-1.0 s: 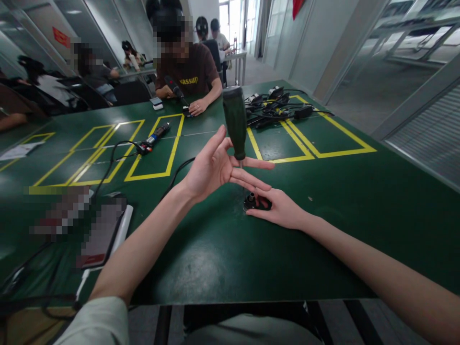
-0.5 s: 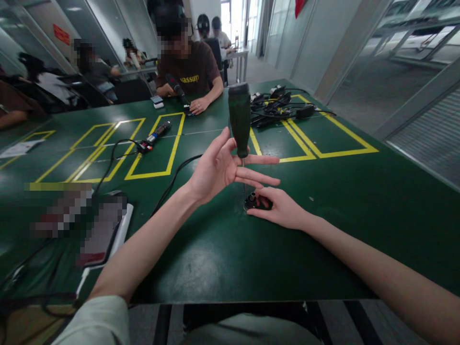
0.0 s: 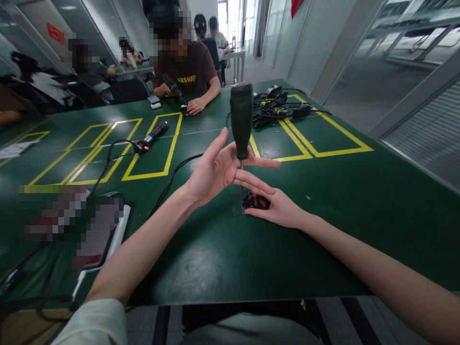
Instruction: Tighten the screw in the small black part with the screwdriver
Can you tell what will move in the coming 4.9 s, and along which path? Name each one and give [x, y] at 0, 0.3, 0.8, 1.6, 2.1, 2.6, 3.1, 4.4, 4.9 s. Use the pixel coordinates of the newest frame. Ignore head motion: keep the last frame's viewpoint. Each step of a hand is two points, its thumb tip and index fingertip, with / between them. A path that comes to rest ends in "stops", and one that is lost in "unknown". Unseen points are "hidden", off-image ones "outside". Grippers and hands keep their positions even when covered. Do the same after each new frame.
dark green-handled screwdriver: [241, 131] [245, 132] [247, 133] [244, 132] [243, 133] [245, 132] [246, 133] [246, 132] [258, 132]
left hand: [228, 128]/[268, 139] [229, 128]/[267, 133] [229, 124]/[273, 138] [226, 126]/[267, 138] [226, 126]/[269, 141] [233, 125]/[274, 150] [234, 126]/[272, 143] [241, 132]/[274, 146] [269, 161]/[252, 155]
right hand: [242, 212]/[243, 201] [243, 212]/[244, 202] [243, 211]/[244, 201] [243, 211]/[244, 201] [243, 212]/[244, 202] [242, 211]/[248, 204] [243, 211]/[246, 204] [243, 211]/[247, 205] [242, 212]/[256, 207]

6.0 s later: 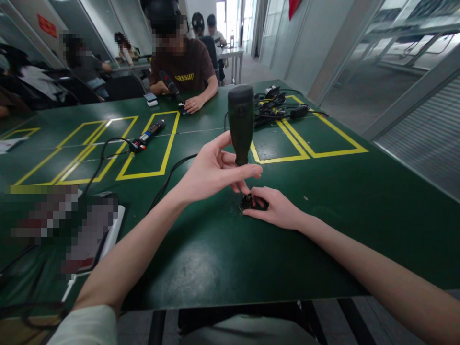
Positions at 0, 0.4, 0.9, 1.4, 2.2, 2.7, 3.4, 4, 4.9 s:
dark green-handled screwdriver: [241, 134] [251, 134] [265, 129] [262, 127] [257, 126] [257, 129] [266, 135] [268, 128] [261, 126]
left hand: [269, 172]/[253, 152] [266, 171]/[260, 159] [262, 159]/[267, 162] [262, 161]/[263, 154] [239, 130]/[268, 137] [238, 130]/[272, 145] [249, 136]/[271, 164] [250, 138]/[265, 156] [250, 136]/[262, 151]
right hand: [241, 213]/[254, 207] [241, 212]/[254, 208] [242, 212]/[252, 207] [242, 213]/[244, 204] [242, 213]/[247, 206] [241, 211]/[252, 207] stops

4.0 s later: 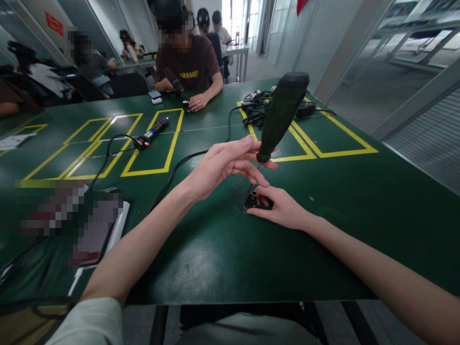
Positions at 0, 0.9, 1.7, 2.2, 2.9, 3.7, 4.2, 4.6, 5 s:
dark green-handled screwdriver: [277, 126] [270, 123] [267, 125] [272, 125] [267, 125] [272, 126] [272, 126] [269, 125] [265, 125]
left hand: [259, 135]/[273, 154] [258, 133]/[270, 150] [256, 129]/[268, 145] [256, 129]/[271, 150] [252, 127]/[268, 149] [247, 121]/[276, 155] [247, 121]/[276, 155] [245, 123]/[272, 142] [247, 124]/[275, 144]

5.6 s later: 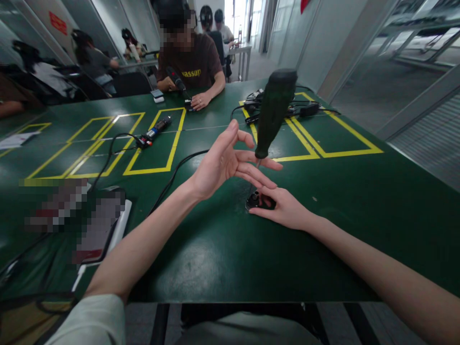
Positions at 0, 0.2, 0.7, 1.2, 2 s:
left hand: [236, 116]/[272, 134] [241, 118]/[274, 140] [241, 115]/[277, 145] [244, 117]/[277, 138] [241, 117]/[277, 146]

